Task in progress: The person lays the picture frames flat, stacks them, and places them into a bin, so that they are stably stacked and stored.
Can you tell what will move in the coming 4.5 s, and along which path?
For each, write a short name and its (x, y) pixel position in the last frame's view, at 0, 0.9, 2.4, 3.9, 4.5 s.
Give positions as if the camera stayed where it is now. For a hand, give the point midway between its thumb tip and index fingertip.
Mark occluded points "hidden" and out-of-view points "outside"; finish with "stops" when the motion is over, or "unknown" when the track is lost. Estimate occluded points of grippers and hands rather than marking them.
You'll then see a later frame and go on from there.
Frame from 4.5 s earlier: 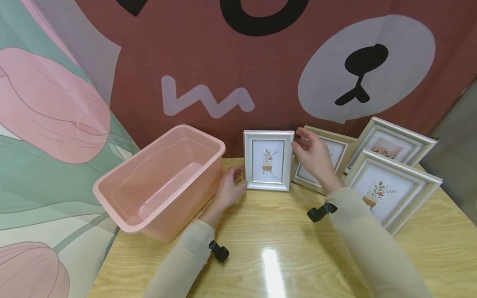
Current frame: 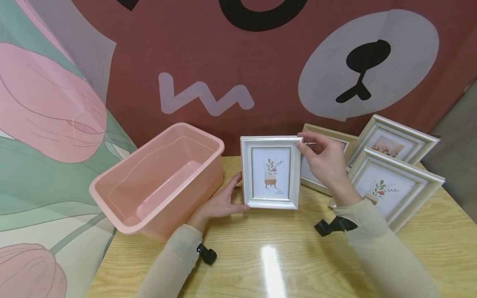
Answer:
left hand: (249, 188) (251, 191) (251, 193) (252, 209) (248, 206)

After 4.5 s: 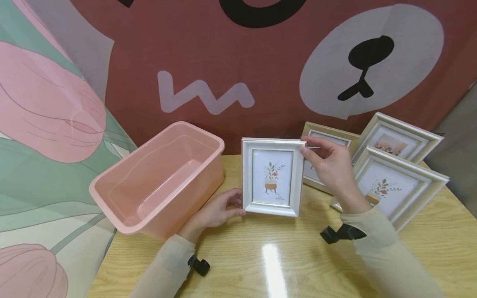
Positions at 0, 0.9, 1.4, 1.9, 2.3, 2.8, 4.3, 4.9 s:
silver-white picture frame with plant print: (272, 177) (275, 178) (273, 180) (272, 181) (270, 182) (270, 185) (270, 192) (272, 194)
left hand: (249, 206) (242, 200) (238, 196) (233, 191) (229, 187) (227, 183) (228, 179) (232, 180)
right hand: (303, 143) (315, 151) (316, 159) (320, 168) (321, 178) (323, 189) (318, 209) (319, 215)

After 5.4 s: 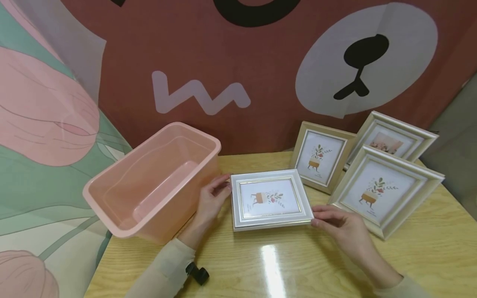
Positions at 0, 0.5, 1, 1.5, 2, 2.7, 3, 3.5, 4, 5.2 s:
silver-white picture frame with plant print: (269, 199) (270, 202) (270, 205) (270, 207) (269, 210) stops
left hand: (233, 182) (235, 187) (237, 190) (237, 192) (237, 192) (232, 190) (235, 190) (243, 188) (256, 187) (282, 186)
right hand: (314, 220) (312, 222) (311, 226) (310, 228) (309, 228) (330, 210) (340, 204) (357, 198) (372, 195) (418, 190)

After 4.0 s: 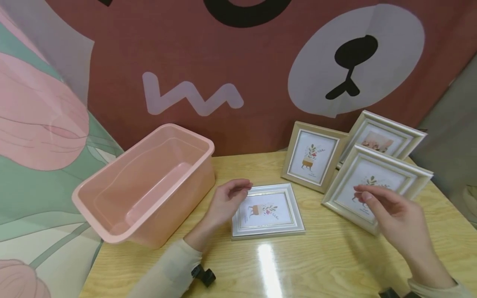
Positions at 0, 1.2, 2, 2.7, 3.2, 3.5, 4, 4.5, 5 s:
left hand: (251, 187) (276, 186) (291, 191) (298, 192) (299, 192) (300, 190) (304, 192) (308, 193) (311, 197)
right hand: (363, 193) (408, 187) (432, 187) (427, 181) (419, 184) (421, 185) (432, 182) (436, 180) (432, 176)

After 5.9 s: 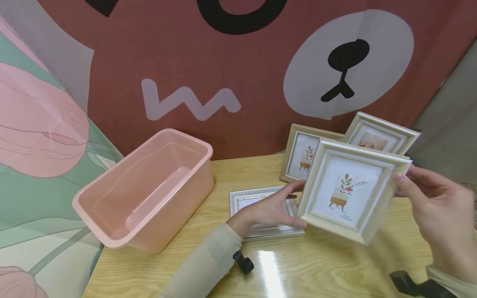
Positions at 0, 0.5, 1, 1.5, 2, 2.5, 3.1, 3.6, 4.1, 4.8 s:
cream-gold picture frame with plant print: (347, 189) (335, 190) (323, 192) (315, 192) (312, 190) (309, 189) (307, 189) (303, 189) (300, 187) (295, 187)
left hand: (309, 203) (301, 204) (294, 206) (287, 206) (285, 210) (283, 220) (271, 225) (270, 221) (265, 217) (256, 211)
right hand: (399, 172) (382, 171) (369, 172) (359, 170) (353, 169) (349, 167) (347, 167) (348, 165) (352, 163) (350, 168)

